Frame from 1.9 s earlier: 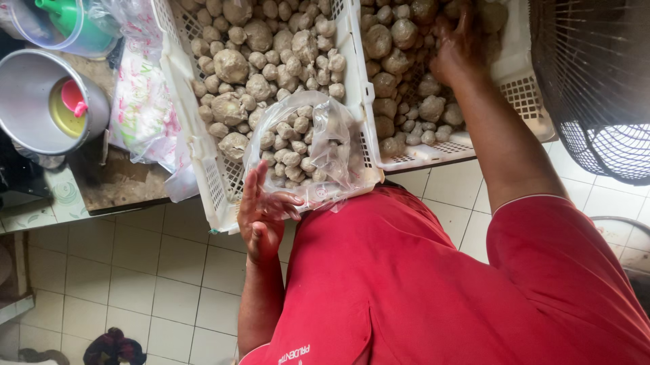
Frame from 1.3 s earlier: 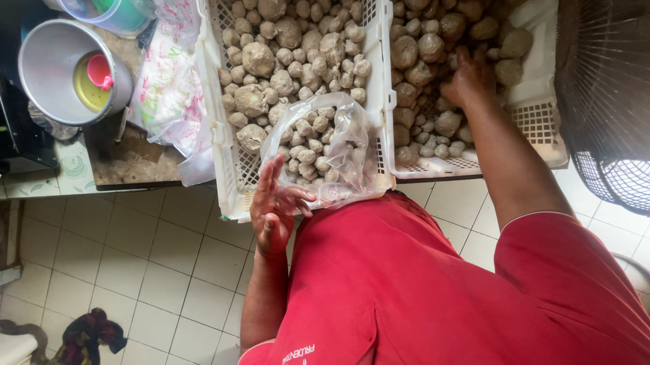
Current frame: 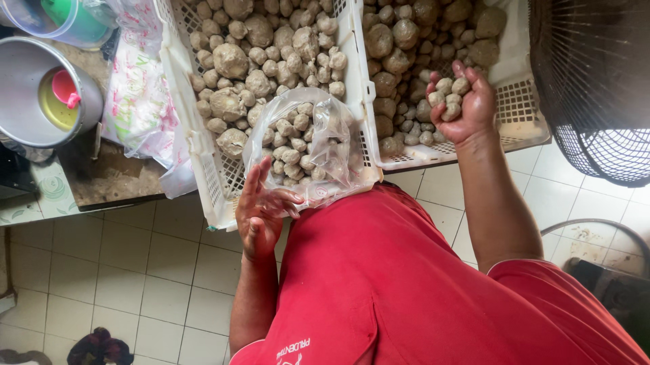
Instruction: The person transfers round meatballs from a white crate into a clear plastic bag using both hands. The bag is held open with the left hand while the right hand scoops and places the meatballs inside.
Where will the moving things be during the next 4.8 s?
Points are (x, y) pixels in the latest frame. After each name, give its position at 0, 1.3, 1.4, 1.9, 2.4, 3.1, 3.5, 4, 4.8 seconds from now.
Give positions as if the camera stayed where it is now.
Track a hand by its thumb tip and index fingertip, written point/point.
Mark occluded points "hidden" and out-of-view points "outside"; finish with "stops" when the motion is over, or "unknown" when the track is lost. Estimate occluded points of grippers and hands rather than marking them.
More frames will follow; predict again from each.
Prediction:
clear plastic bag full of meatballs: (305, 148) (304, 148) (303, 148) (305, 149) (304, 146) (305, 144) (298, 144) (281, 157) (303, 145)
handful of small meatballs: hidden hidden hidden hidden (460, 50) (459, 92) (424, 112) (307, 127) hidden
right hand: (470, 67)/(453, 58) (421, 72)/(437, 33) (420, 70)/(439, 30) (424, 72)/(432, 42) (475, 31)/(457, 22) (471, 76)/(464, 61) (443, 87)/(405, 71) (314, 116)/(301, 101) (432, 61)/(463, 17)

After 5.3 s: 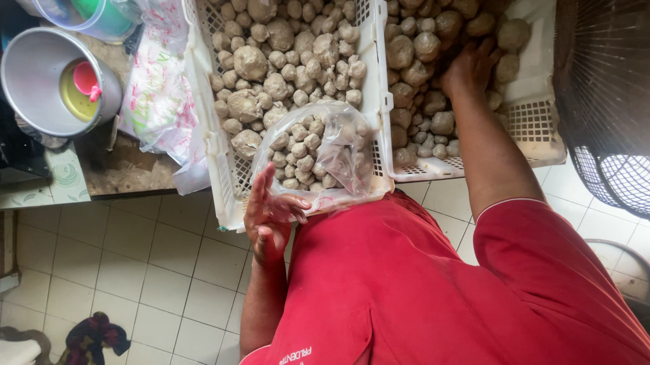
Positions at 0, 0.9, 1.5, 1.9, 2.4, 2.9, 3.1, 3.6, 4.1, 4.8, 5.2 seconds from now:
clear plastic bag full of meatballs: (317, 154) (310, 163) (311, 159) (318, 154) (311, 166) (329, 164) (321, 166) (315, 167) (311, 165) (307, 173) (309, 171)
handful of small meatballs: hidden hidden (456, 66) (460, 84) hidden hidden hidden hidden hidden hidden hidden
left hand: (261, 234)/(259, 172) (260, 233)/(262, 173) (254, 234)/(257, 173) (286, 217)/(285, 151) (247, 221)/(267, 122) (227, 247)/(252, 151) (253, 263)/(274, 177) (252, 255)/(274, 178) (251, 254)/(276, 183) (246, 257)/(275, 190) (246, 257)/(276, 190)
right hand: (445, 75)/(476, 40) (437, 69)/(467, 33) (449, 54)/(448, 48) (490, 69)/(462, 52) (309, 173)/(293, 156) (373, 172)/(363, 134) (418, 140)/(411, 135) (413, 97)/(431, 64) (414, 86)/(424, 76) (474, 59)/(459, 57) (450, 74)/(456, 60)

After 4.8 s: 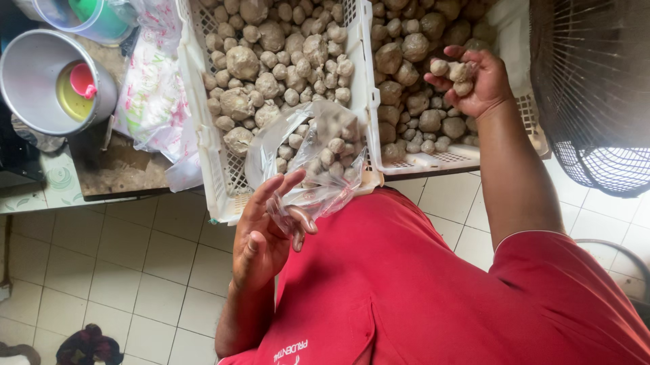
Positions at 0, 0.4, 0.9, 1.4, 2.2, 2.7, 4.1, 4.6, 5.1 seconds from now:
clear plastic bag full of meatballs: (309, 157) (310, 156) (311, 157) (304, 157) (333, 149) (325, 154) (22, 192) (45, 153) (17, 161)
handful of small meatballs: (455, 74) (452, 72) (442, 83) (427, 102) hidden hidden hidden hidden hidden
left hand: (249, 237)/(277, 175) (249, 236)/(278, 175) (247, 238)/(274, 177) (256, 231)/(287, 170) (247, 238)/(264, 163) (346, 203)/(339, 153) outside outside (33, 166)/(2, 154)
right hand: (467, 58)/(452, 57) (443, 76)/(449, 63) (437, 73)/(442, 55) (454, 85)/(426, 77) (359, 136)/(372, 118) (388, 144)/(392, 131) (411, 142)/(424, 127) (385, 147)/(391, 128) (395, 159)/(397, 146)

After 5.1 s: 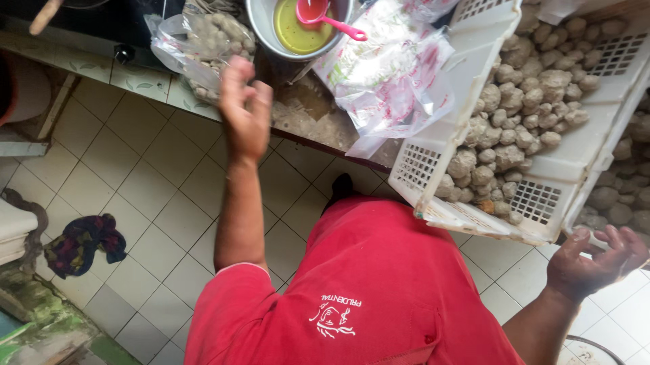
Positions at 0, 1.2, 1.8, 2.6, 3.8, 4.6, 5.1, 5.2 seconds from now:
clear plastic bag with pink print: (398, 117) (459, 190) (553, 307) (589, 215) (532, 180) (563, 187) (572, 193) (551, 189)
left hand: (268, 93)/(244, 67) (542, 261)/(536, 252) (539, 309)/(561, 251) (533, 195)/(546, 183) (499, 187)/(502, 182) (492, 179)/(484, 181) (572, 211)/(565, 210) (573, 217)/(568, 212)
right hand: (585, 241)/(602, 233) (532, 224)/(517, 213) (568, 295)/(589, 258) outside (576, 194)/(629, 178) outside (641, 165)/(635, 163) (596, 160)/(594, 157)

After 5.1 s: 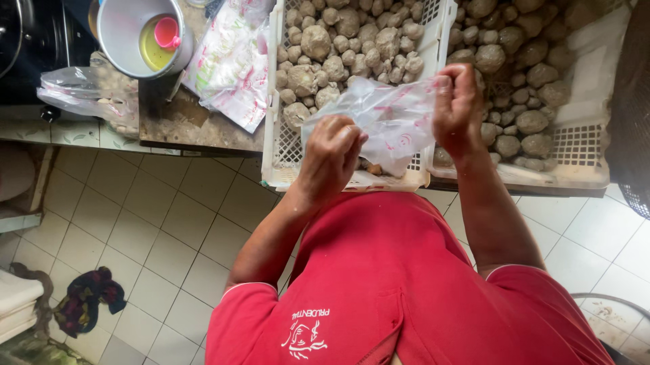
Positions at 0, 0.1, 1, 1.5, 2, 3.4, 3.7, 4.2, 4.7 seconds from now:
clear plastic bag with pink print: (384, 120) (370, 121) (374, 101) (365, 99) (366, 101) (362, 99) stops
handful of small meatballs: hidden hidden hidden hidden hidden (463, 124) (462, 125) (502, 106) (387, 135)
left hand: (362, 133)/(357, 134) (364, 138)/(362, 136) (355, 143)/(359, 116) (348, 141)/(351, 116) (349, 140)/(354, 116) (348, 137)/(351, 113) (346, 138)/(350, 114) (344, 138)/(346, 113) (347, 166)/(351, 117)
right hand: (438, 76)/(436, 77) (404, 85)/(404, 82) (474, 136)/(474, 114) (538, 160)/(555, 156) (491, 153)/(483, 138) (454, 140)/(466, 113) (457, 134)/(463, 114) (523, 97)/(495, 85) (405, 115)/(375, 114)

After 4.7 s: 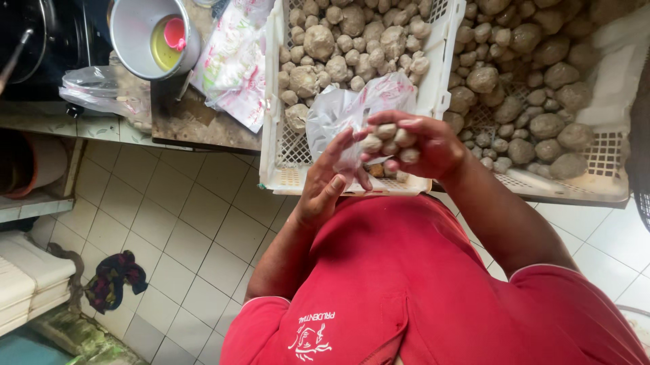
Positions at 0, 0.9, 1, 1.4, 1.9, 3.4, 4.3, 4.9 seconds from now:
clear plastic bag with pink print: (355, 112) (370, 102) (372, 103) (371, 103) (373, 104) (371, 107) (369, 104) (363, 101)
handful of small meatballs: (390, 142) (362, 113) (364, 114) (364, 114) (365, 115) (365, 120) (362, 118) (354, 116)
handful of small meatballs: hidden hidden hidden hidden (466, 139) hidden (533, 121) (407, 142)
left hand: (342, 178)/(349, 126) (336, 179)/(329, 127) (334, 178)/(328, 127) (329, 179)/(325, 128) (327, 175)/(324, 126) (325, 178)/(326, 129) (324, 176)/(325, 127) (333, 176)/(331, 118)
right hand: (408, 121)/(377, 120) (473, 147)/(479, 116) (469, 148)/(476, 117) (468, 147)/(469, 122) (465, 154)/(464, 145) (468, 162)/(469, 140) (570, 113)/(546, 92) (433, 108)/(400, 113)

